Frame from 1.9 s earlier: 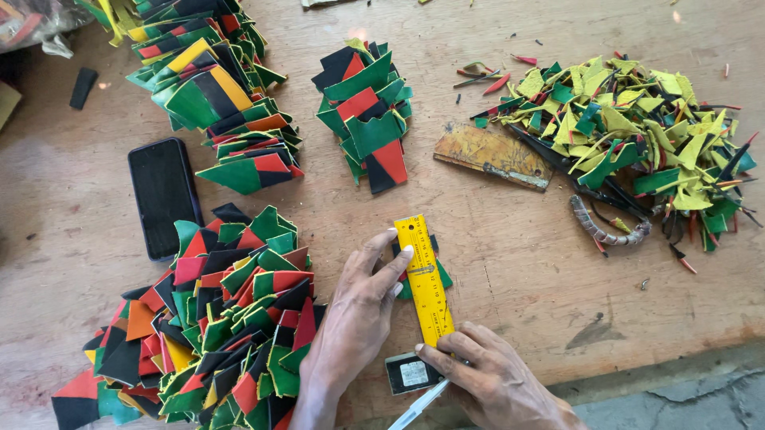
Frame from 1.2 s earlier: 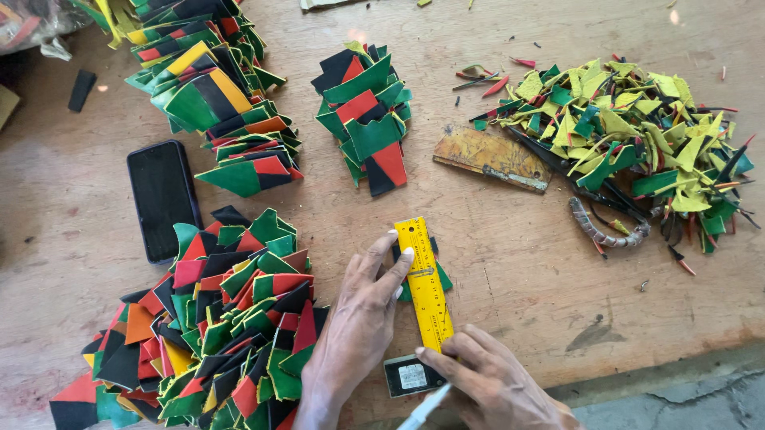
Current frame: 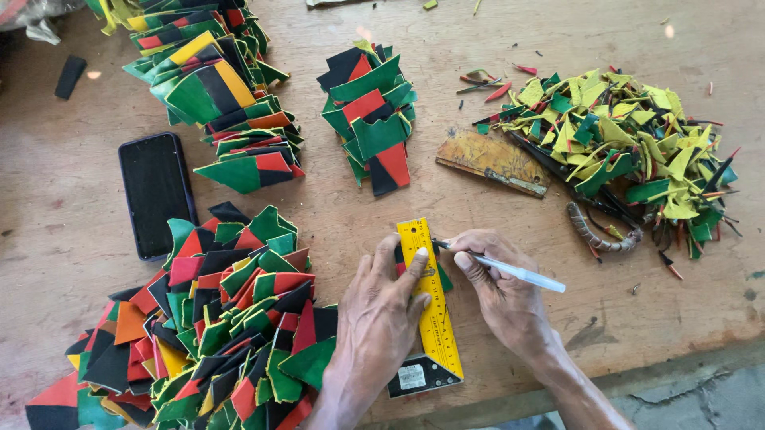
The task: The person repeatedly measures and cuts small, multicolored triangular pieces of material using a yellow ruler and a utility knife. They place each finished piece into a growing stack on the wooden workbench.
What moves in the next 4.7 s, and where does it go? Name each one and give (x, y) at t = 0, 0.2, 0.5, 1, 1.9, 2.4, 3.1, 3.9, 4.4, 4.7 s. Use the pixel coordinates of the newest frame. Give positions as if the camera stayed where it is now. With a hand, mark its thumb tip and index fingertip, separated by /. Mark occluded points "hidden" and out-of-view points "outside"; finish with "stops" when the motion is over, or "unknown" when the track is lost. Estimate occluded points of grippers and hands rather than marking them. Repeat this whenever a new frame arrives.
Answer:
yellow try square ruler: (430, 301) (429, 300) (430, 299) (429, 299) (515, 288) (514, 299) (514, 299) (533, 263) (515, 299) (498, 293)
white pen-shaped knife: (502, 266) (506, 298) (515, 335) (502, 288) (482, 359) (512, 224) (522, 291) (484, 332) (514, 383) (492, 405)
small black, crimson and green striped piece: (435, 270) (434, 269) (435, 269) (434, 269) (423, 272) (427, 272) (418, 238) (387, 149) stops
pointed green piece with black and crimson patches: (312, 343) (312, 343) (312, 343) (312, 343) (312, 343) (312, 343) (312, 343) (359, 321) (407, 299) (414, 275)
left hand: (425, 302)/(421, 252) (424, 303)/(420, 254) (424, 302)/(420, 254) (425, 302)/(421, 253) (418, 305)/(394, 238) (423, 302)/(407, 243) (421, 264)/(400, 211) (340, 325)/(345, 283) (398, 313)/(391, 253) (415, 317)/(400, 254)
right hand: (458, 260)/(455, 251) (460, 283)/(459, 272) (467, 316)/(465, 303) (456, 276)/(453, 265) (477, 374)/(482, 321) (508, 239)/(523, 199) (514, 300)/(508, 261) (485, 352)/(482, 300) (513, 398)/(506, 348) (497, 408)/(486, 358)

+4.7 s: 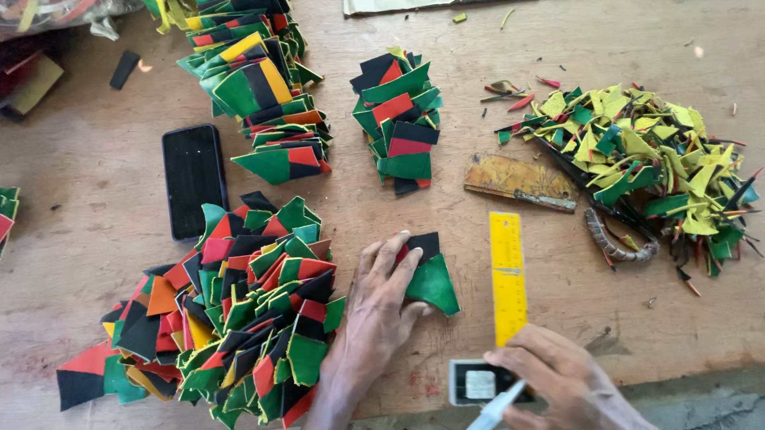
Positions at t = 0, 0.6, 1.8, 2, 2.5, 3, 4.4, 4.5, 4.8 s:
yellow try square ruler: (509, 296) (438, 303) (427, 302) stops
white pen-shaped knife: (498, 406) (438, 407) (425, 406) (426, 405) (428, 404) (431, 403) (496, 293) (510, 335) (420, 398)
left hand: (427, 314)/(416, 251) (395, 281)/(399, 232) (379, 297)/(416, 250) (379, 298)/(417, 249) (381, 297)/(417, 247) (426, 310)/(416, 252) (425, 305)/(412, 246) (428, 306)/(413, 245) (416, 301)/(413, 246)
right hand: (503, 410)/(494, 359) (456, 396)/(429, 358) (440, 396)/(418, 360) (438, 394)/(418, 359) (438, 396)/(418, 359) (436, 396)/(418, 357) (451, 281)/(451, 270) (461, 314)/(462, 305) (443, 402)/(432, 352)

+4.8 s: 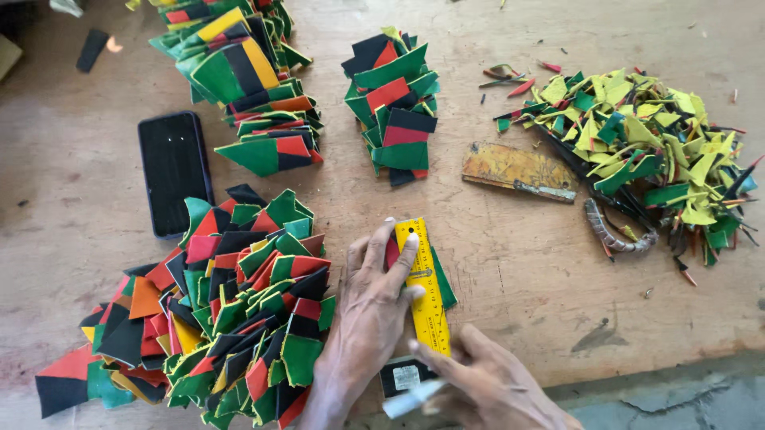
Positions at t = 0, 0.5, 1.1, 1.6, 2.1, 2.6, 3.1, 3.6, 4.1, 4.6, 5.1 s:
yellow try square ruler: (427, 299) (528, 285) (514, 287) (452, 301) (512, 314) (512, 314) (512, 314) (512, 314) (512, 314) (458, 290) (451, 287)
white pen-shaped knife: (418, 395) (490, 350) (477, 408) (424, 406) (538, 221) (489, 214) (482, 211) (477, 228) (468, 356) (433, 394) (421, 391)
pointed green piece with black and crimson patches: (436, 275) (417, 262) (432, 277) (419, 270) (452, 255) (436, 234) (430, 228) (431, 230) (430, 239) (419, 241) (417, 240)
worn yellow-brown flat block: (520, 172) (520, 172) (520, 172) (520, 172) (520, 172) (490, 224) (475, 234) (486, 234) (530, 180) stops
left hand: (416, 297)/(412, 240) (411, 280)/(384, 248) (417, 272)/(397, 286) (421, 279)/(399, 275) (428, 257)/(419, 251) (419, 245)/(413, 233) (421, 248)/(425, 223) (420, 253)/(428, 224) (417, 259)/(425, 233) (417, 270)/(421, 238) (429, 281)/(427, 237)
right hand: (441, 399)/(431, 349) (490, 375)/(495, 325) (490, 382)/(480, 349) (450, 401)/(439, 356) (550, 244)/(562, 201) (483, 238)/(485, 199) (475, 229)/(475, 208) (478, 259)/(483, 210) (490, 387)/(490, 325) (458, 395)/(441, 350) (445, 389)/(426, 344)

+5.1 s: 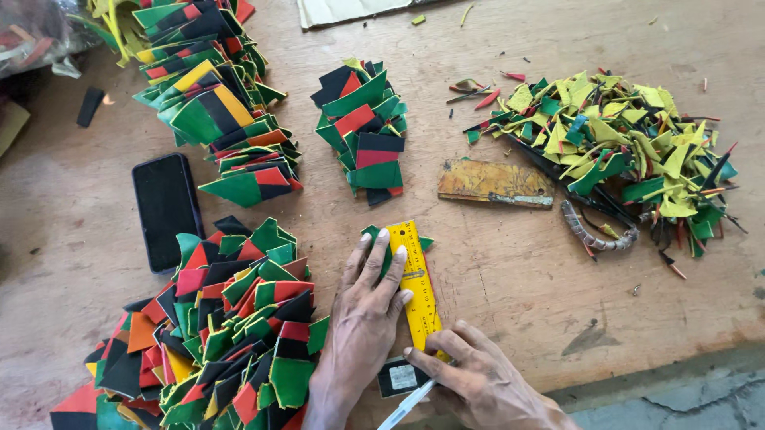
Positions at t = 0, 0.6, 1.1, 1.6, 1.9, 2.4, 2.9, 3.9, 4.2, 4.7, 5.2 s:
yellow try square ruler: (420, 299) (416, 297) (417, 296) (412, 303) (407, 303) (402, 306) (498, 306) (470, 315) stops
white pen-shaped knife: (409, 404) (409, 405) (412, 403) (502, 281) (487, 267) (456, 326) (472, 350) (360, 196) (392, 198) (380, 300) (375, 270)
pointed green piece with black and crimson patches: (391, 254) (388, 254) (389, 254) (388, 257) (388, 256) (386, 255) (399, 271) (369, 152) (364, 144) stops
left hand: (406, 293)/(400, 251) (404, 293)/(403, 248) (413, 302)/(402, 250) (416, 303)/(409, 247) (417, 303)/(408, 246) (406, 292)/(407, 246) (383, 292)/(371, 233) (386, 294)/(383, 245) (395, 292)/(393, 269) (301, 360)/(294, 348) (320, 349)/(315, 326)
right hand: (435, 400)/(410, 356) (433, 400)/(410, 356) (436, 398)/(412, 355) (466, 277)/(455, 261) (450, 261)/(441, 249) (449, 331)/(440, 315) (475, 376)/(483, 332) (380, 198)/(357, 164) (395, 220)/(395, 197) (377, 341)/(369, 290) (389, 289)/(403, 280)

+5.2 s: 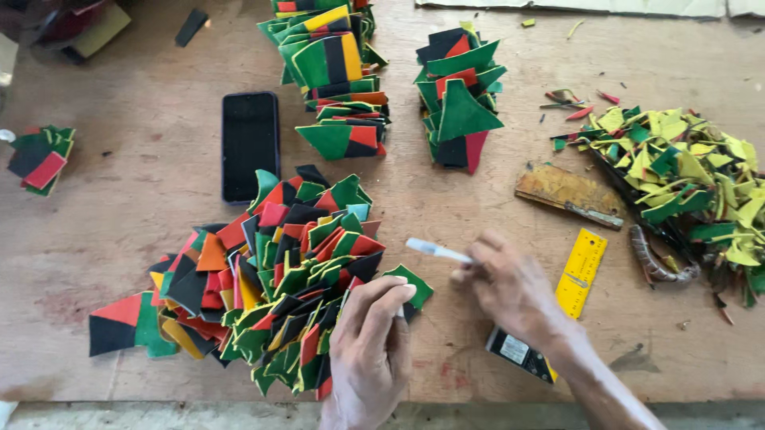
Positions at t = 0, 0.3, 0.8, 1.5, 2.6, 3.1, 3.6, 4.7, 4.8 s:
yellow try square ruler: (570, 299) (570, 299) (605, 313) (578, 307) (538, 278) (541, 277) (540, 278) (541, 269) (541, 270)
white pen-shaped knife: (443, 252) (500, 297) (527, 328) (506, 372) (456, 395) stops
rectangular green, black and orange piece: (408, 294) (429, 297) (484, 283) (473, 288) (486, 262) stops
left hand: (396, 312)/(405, 288) (412, 324)/(421, 271) (473, 265)/(477, 256) (458, 331)/(463, 263) (457, 290)/(482, 249) (451, 292)/(485, 248) stops
right hand: (455, 273)/(470, 269) (516, 341)/(530, 299) (535, 395)/(549, 331) (522, 399)/(522, 353) (479, 396)/(470, 347) (477, 400)/(470, 347) (481, 400)/(469, 348) stops

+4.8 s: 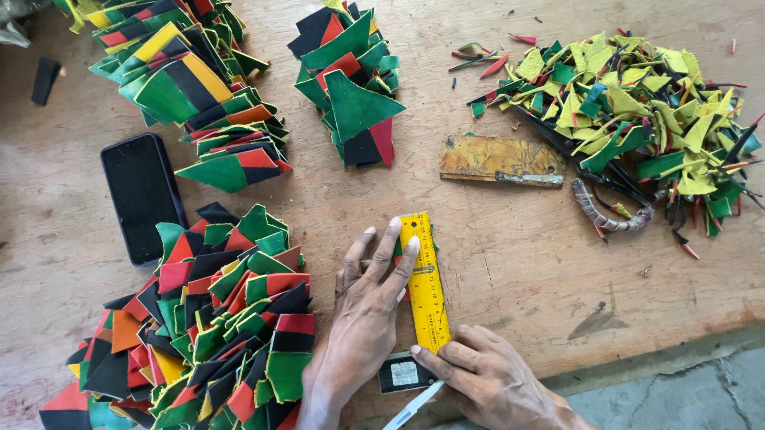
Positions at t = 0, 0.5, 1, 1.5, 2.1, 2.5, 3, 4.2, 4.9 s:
yellow try square ruler: (427, 293) (428, 295) (426, 294) (426, 295) (424, 301) (424, 301) (425, 300) (524, 275) (435, 298)
white pen-shaped knife: (416, 405) (417, 406) (416, 406) (463, 378) (501, 246) (513, 232) (507, 244) (492, 359) (442, 409)
rectangular green, black and orange piece: (416, 262) (414, 264) (413, 263) (410, 264) (404, 266) (404, 265) (404, 265) (429, 277) (399, 276)
left hand: (388, 298)/(414, 242) (393, 296)/(415, 242) (392, 296)/(415, 243) (423, 306)/(412, 244) (421, 308)/(414, 243) (423, 306)/(414, 243) (423, 307)/(415, 241) (380, 276)/(392, 230) (392, 300)/(392, 254)
right hand: (448, 396)/(417, 353) (450, 397)/(419, 356) (449, 399)/(417, 353) (448, 369)/(439, 345) (457, 244)/(452, 235) (467, 242)/(463, 237) (464, 253)/(461, 244) (494, 370)/(493, 320) (453, 403)/(433, 363)

